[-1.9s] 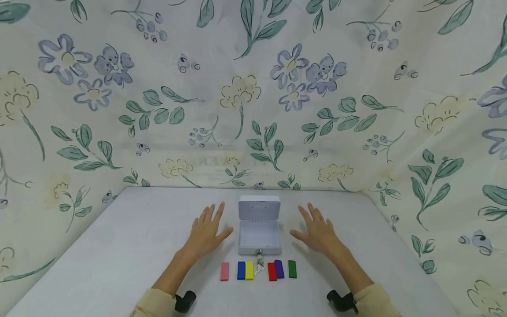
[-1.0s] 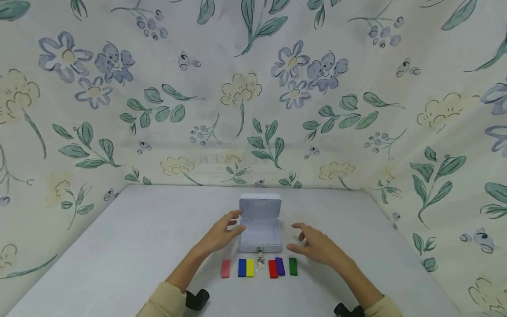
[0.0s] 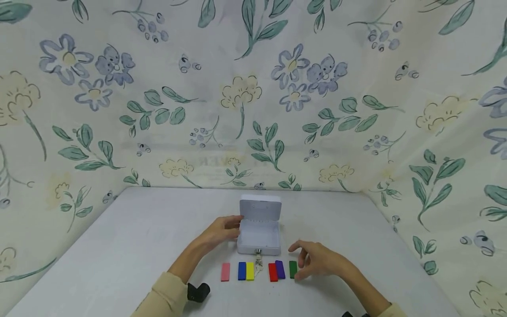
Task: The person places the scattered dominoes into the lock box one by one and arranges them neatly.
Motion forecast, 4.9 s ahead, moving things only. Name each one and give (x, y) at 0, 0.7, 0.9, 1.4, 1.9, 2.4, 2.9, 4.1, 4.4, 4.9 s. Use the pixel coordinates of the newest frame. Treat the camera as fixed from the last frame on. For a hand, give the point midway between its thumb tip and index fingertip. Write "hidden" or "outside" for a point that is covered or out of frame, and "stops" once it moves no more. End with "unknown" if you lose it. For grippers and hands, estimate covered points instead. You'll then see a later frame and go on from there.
green domino: (293, 269) (293, 269) (293, 269) (293, 268) (292, 268) (292, 267) (292, 262) (282, 243) (278, 239) (271, 236)
right hand: (287, 265) (287, 268) (287, 269) (287, 270) (287, 269) (287, 269) (286, 263) (276, 246) (272, 242) (266, 238)

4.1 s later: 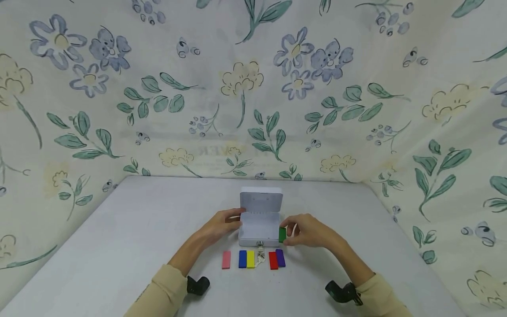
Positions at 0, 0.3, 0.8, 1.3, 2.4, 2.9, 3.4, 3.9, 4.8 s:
green domino: (283, 234) (279, 230) (272, 227) (266, 225) (251, 226) (248, 228) (246, 230) stops
right hand: (277, 237) (273, 232) (266, 229) (261, 228) (245, 228) (242, 230) (240, 231) stops

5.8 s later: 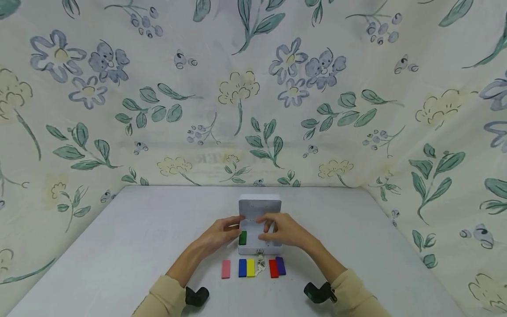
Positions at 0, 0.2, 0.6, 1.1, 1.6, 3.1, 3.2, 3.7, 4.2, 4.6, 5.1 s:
purple domino: (280, 266) (280, 266) (280, 266) (280, 266) (280, 266) (280, 266) (280, 266) (281, 265) (281, 261) (280, 256) (278, 251)
right hand: (252, 232) (256, 234) (263, 243) (273, 255) (279, 265) (275, 267) (275, 267) (276, 268) (276, 263) (276, 258) (275, 254)

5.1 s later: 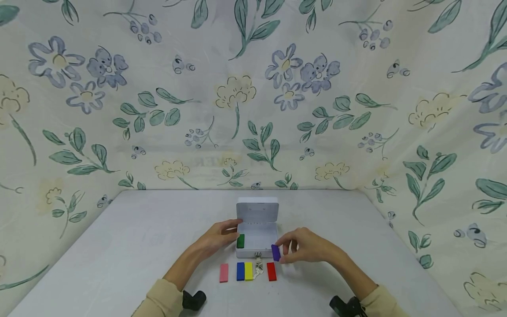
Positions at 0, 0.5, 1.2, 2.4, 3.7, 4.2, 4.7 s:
purple domino: (276, 253) (270, 247) (264, 240) (255, 236) (249, 241) stops
right hand: (273, 255) (266, 250) (259, 243) (251, 238) (245, 242) stops

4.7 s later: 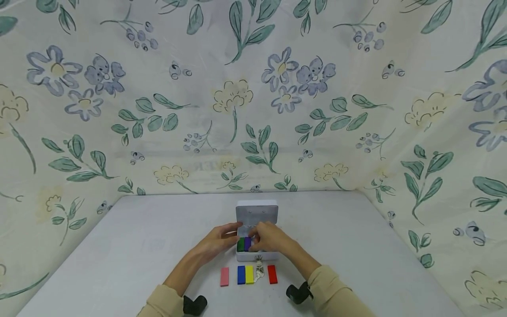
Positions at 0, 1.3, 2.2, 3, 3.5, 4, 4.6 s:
right hand: (243, 245) (245, 244) (256, 247) (265, 263) (266, 270) (267, 273) (268, 276)

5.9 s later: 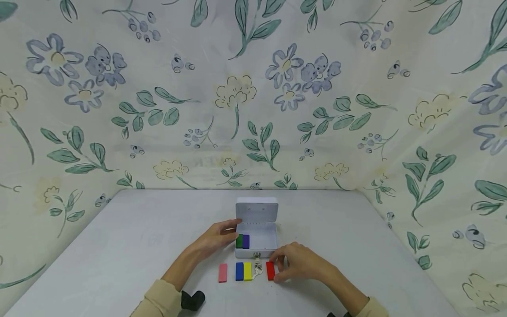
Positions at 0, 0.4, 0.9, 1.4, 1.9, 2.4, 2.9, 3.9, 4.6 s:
red domino: (270, 271) (271, 265) (271, 260) (269, 251) (269, 242) (267, 238) (264, 235) (256, 237) (255, 238)
right hand: (267, 273) (266, 267) (267, 262) (266, 254) (266, 244) (263, 241) (260, 238) (252, 239) (251, 240)

